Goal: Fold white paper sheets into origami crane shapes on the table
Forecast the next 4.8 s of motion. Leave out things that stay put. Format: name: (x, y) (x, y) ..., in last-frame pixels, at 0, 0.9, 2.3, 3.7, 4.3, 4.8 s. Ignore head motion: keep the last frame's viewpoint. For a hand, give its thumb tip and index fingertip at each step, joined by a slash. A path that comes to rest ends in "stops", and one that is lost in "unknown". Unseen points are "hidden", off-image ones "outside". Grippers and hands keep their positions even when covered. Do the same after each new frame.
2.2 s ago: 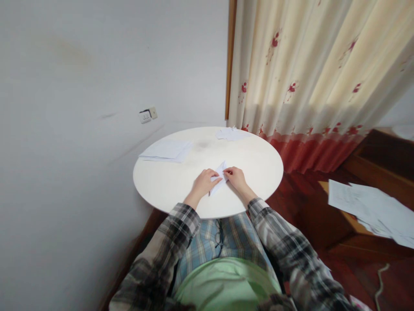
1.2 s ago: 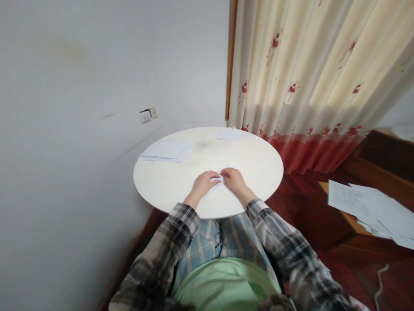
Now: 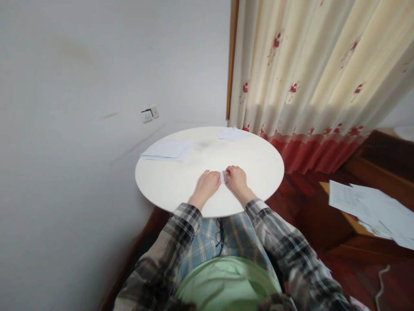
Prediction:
left hand: (219, 179)/(220, 180) (219, 182)/(222, 173) (214, 179)/(211, 172) (219, 181)/(221, 177) (219, 179)/(220, 178) (220, 181)/(220, 181)
right hand: (229, 173)/(226, 173) (212, 181)/(212, 170) (218, 182)/(222, 172) (221, 186)/(220, 180) (222, 183)/(221, 181) (223, 179)/(224, 181)

